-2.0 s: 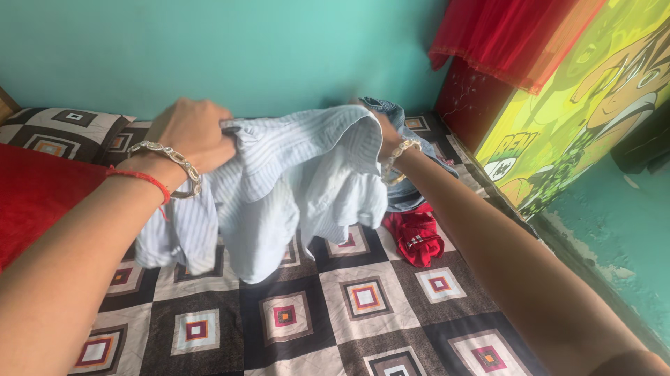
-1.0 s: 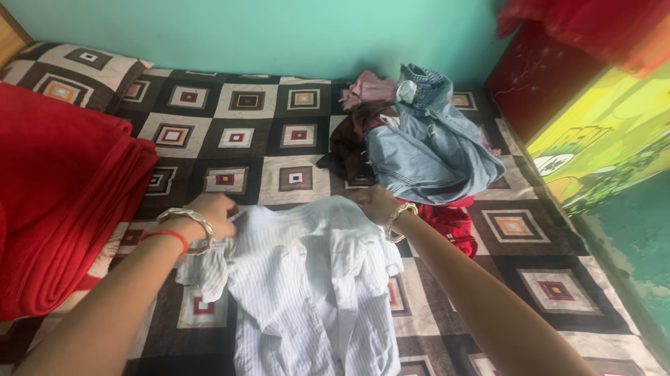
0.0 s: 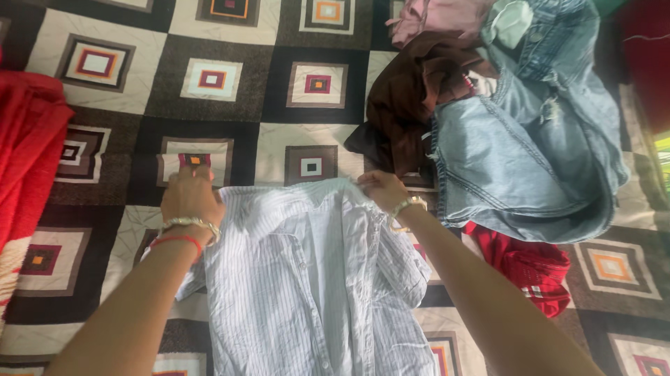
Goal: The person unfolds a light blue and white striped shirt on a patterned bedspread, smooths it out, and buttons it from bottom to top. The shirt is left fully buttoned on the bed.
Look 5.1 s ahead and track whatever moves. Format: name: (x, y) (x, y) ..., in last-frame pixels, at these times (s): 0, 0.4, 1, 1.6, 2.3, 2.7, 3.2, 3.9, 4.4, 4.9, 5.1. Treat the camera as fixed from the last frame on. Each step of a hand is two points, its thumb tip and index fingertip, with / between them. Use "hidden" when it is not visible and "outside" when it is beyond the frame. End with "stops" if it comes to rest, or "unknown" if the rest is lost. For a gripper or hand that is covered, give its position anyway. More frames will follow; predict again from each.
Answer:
light blue and white striped shirt: (309, 298) (316, 297) (314, 297) (312, 293) (310, 289) (309, 288) (311, 304) (306, 309) (308, 327) (308, 320) (306, 337)
left hand: (220, 190)/(211, 178) (283, 233)/(290, 203) (259, 197)/(256, 202) (260, 203)/(252, 196) (283, 186)/(259, 188) (272, 197)/(263, 182) (282, 219)/(269, 205) (231, 309)/(199, 295) (234, 347)/(198, 346) outside outside
right hand: (363, 188)/(361, 180) (348, 194)/(357, 169) (348, 192)/(354, 193) (356, 212)/(368, 200) (346, 172)/(341, 178) (343, 199)/(337, 192) (339, 202)/(339, 206) (412, 261)/(439, 234) (408, 300)/(437, 293) outside outside

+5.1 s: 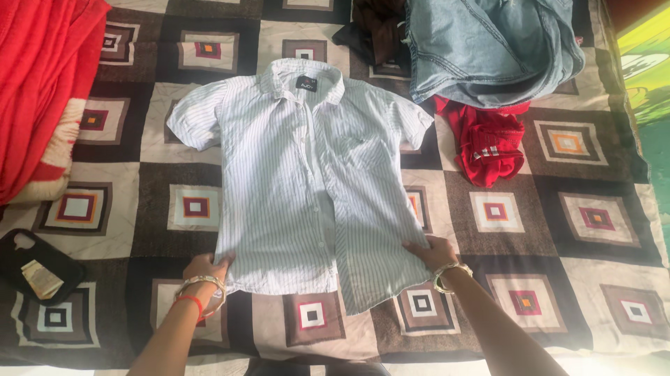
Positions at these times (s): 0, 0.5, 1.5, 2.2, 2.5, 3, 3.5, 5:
light blue and white striped shirt: (310, 184) (311, 179) (308, 172) (309, 172) (302, 165) (307, 170) (305, 173) (303, 188)
left hand: (234, 253)/(218, 264) (262, 289)/(269, 262) (286, 271)/(284, 264) (248, 262)/(243, 254) (237, 263)/(238, 259) (240, 284)/(237, 258) (260, 262)/(256, 260) (317, 298)/(324, 279)
right hand: (404, 244)/(410, 243) (404, 235)/(403, 244) (375, 227)/(378, 234) (391, 223)/(418, 199) (402, 222)/(401, 222) (398, 265)/(399, 245) (358, 235)/(355, 225) (409, 262)/(413, 238)

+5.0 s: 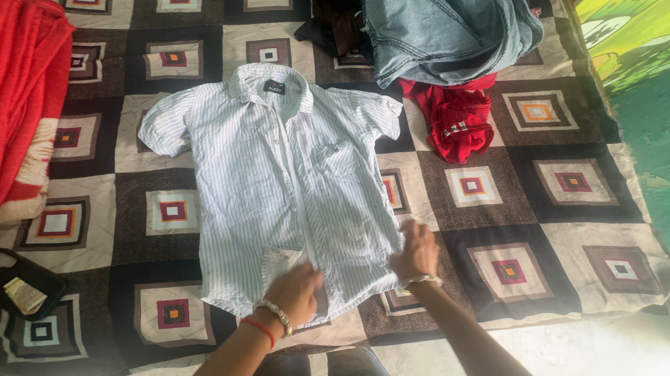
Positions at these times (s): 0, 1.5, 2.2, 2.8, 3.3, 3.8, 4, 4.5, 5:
light blue and white striped shirt: (289, 188) (293, 187) (291, 193) (299, 198) (300, 175) (290, 151) (288, 151) (294, 163) (290, 163)
left hand: (312, 295)/(318, 277) (308, 254)/(308, 253) (205, 293)/(210, 287) (201, 289)/(207, 289) (210, 161)/(196, 168) (160, 119)/(147, 126) (149, 114)/(137, 126) (154, 123)/(152, 131) (173, 151)/(126, 129)
right hand: (401, 252)/(403, 228) (323, 240)/(328, 236) (285, 287)/(279, 276) (305, 270)/(296, 275) (297, 135)/(298, 117) (300, 95)/(300, 84) (296, 97)/(298, 91) (293, 96)/(297, 98) (290, 116)/(298, 96)

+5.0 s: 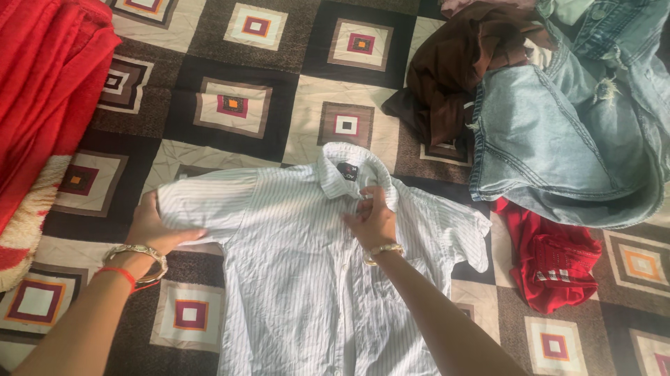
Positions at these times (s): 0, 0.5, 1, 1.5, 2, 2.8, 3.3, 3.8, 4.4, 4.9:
light blue and white striped shirt: (333, 277) (337, 277) (330, 274) (325, 295) (330, 323) (334, 329) (334, 326) (347, 324) (348, 323) (348, 328)
left hand: (203, 231)/(159, 194) (323, 229)/(322, 226) (337, 267)/(333, 253) (330, 347)/(323, 316) outside outside outside outside outside outside
right hand: (346, 217)/(362, 196) (362, 231)/(368, 240) (353, 216)/(353, 208) (339, 335)/(347, 332) outside outside outside outside outside outside

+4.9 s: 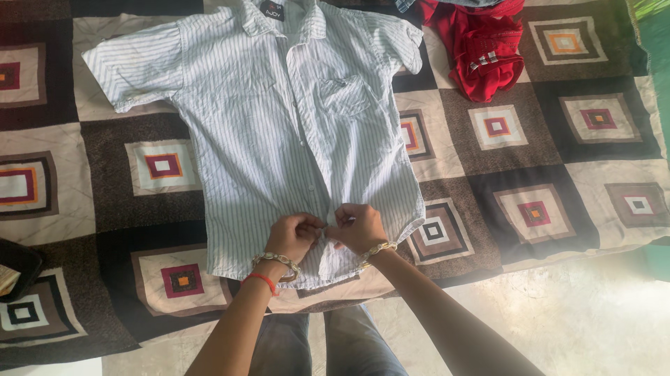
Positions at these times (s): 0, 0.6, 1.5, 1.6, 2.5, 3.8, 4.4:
left hand: (313, 231)/(319, 226) (313, 229)/(317, 224) (313, 231)/(314, 228) (312, 230)/(314, 227) (306, 225)/(308, 219) (310, 227)/(300, 221) (313, 222)/(302, 219)
right hand: (329, 231)/(340, 230) (322, 231)/(329, 230) (323, 229)/(327, 225) (322, 230)/(325, 227) (322, 226)/(319, 224) (322, 234)/(319, 228) (318, 231)/(335, 216)

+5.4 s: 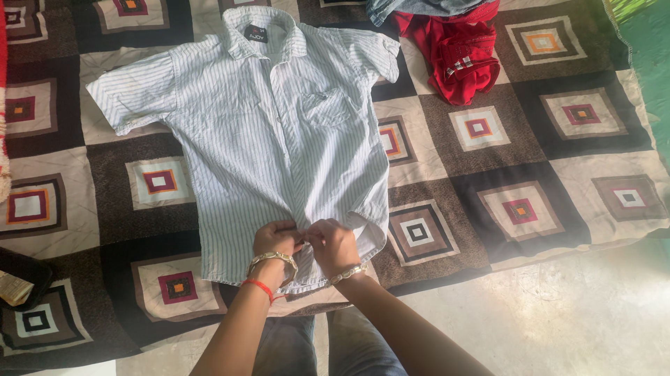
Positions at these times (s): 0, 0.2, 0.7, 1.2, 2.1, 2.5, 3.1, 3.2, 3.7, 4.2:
left hand: (300, 232)/(294, 225) (299, 231)/(296, 224) (300, 233)/(296, 223) (301, 236)/(294, 225) (207, 264)/(188, 262) (211, 269)/(189, 246) (279, 210)/(281, 205) (283, 210)/(280, 207) (289, 206)/(286, 201) (290, 206)/(290, 204)
right hand: (310, 235)/(311, 231) (309, 235)/(310, 232) (312, 233)/(311, 228) (306, 236)/(311, 232) (367, 220)/(363, 210) (351, 219)/(350, 213) (284, 222)/(299, 197) (285, 228)/(302, 197) (293, 225)/(307, 214) (304, 213)/(309, 209)

